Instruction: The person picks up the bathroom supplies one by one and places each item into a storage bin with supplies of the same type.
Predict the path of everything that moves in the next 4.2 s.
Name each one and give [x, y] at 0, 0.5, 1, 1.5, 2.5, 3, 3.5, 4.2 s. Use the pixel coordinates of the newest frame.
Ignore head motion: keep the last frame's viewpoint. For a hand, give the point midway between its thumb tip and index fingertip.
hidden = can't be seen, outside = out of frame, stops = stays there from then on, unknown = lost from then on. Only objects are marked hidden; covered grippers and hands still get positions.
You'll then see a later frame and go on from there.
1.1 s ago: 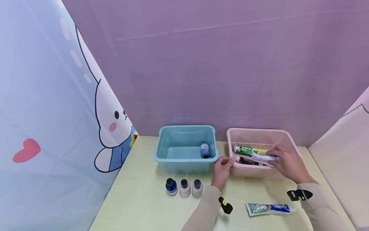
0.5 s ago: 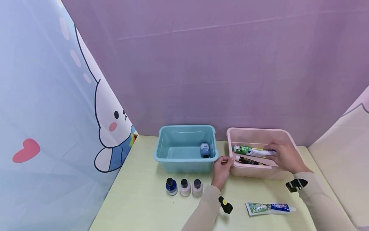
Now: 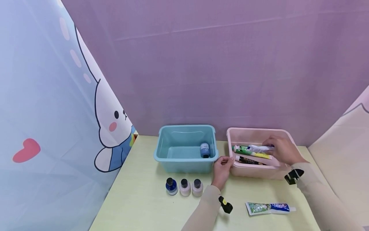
white and lavender toothpaste tube: [261, 148] [260, 147] [258, 146] [254, 145] [252, 147] [251, 150] [251, 150] [254, 157]
right hand: [264, 150] [262, 149] [260, 148] [258, 147] [259, 149] [257, 152] [256, 152] [256, 149]

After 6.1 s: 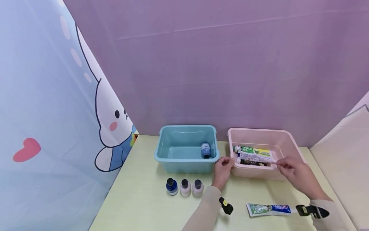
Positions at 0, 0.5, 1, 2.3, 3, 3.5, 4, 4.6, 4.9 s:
green and blue toothpaste tube: [270, 209] [270, 209] [270, 210] [269, 206] [269, 205] [269, 206] [268, 203] [268, 200] [268, 199]
right hand: [277, 167] [273, 192] [268, 204] [267, 208] [268, 208] [268, 207] [269, 205] [269, 202] [269, 201]

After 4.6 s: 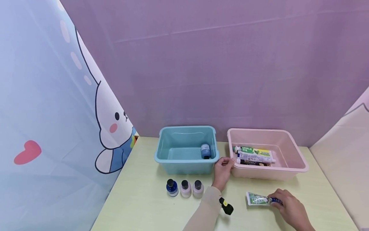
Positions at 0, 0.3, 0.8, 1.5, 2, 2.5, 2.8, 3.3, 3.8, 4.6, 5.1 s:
green and blue toothpaste tube: [269, 200] [269, 199] [269, 196] [268, 189] [269, 186] [271, 182] [271, 179] [272, 174] [272, 166] [267, 154] [265, 148]
right hand: [269, 202] [269, 201] [269, 198] [269, 191] [268, 187] [272, 184] [272, 180] [273, 175] [272, 168] [269, 155] [267, 150]

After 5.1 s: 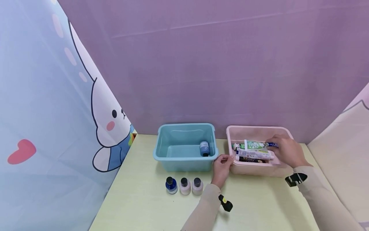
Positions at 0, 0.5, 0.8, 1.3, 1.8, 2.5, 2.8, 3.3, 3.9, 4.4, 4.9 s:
right hand: [266, 147] [263, 145] [262, 144] [261, 144] [260, 144] [261, 145] [263, 144] [262, 140] [262, 139] [262, 142] [261, 148]

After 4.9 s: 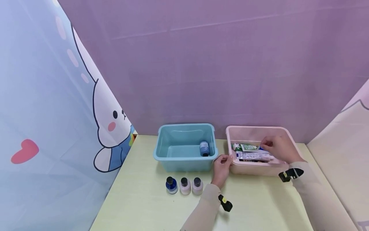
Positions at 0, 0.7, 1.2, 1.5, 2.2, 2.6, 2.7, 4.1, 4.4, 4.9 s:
left hand: [231, 156] [230, 161] [230, 169] [220, 168] [181, 170] [173, 175] [172, 176] stops
right hand: [260, 148] [259, 153] [248, 149] [237, 146] [216, 151] [214, 149] stops

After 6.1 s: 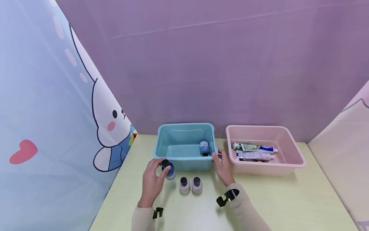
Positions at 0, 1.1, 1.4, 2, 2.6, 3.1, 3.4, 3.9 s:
dark blue bottle with black cap: [168, 169] [169, 160] [167, 156] [166, 149] [169, 145] [170, 143] [171, 142] [171, 139]
left hand: [167, 164] [168, 154] [166, 150] [165, 143] [167, 139] [169, 137] stops

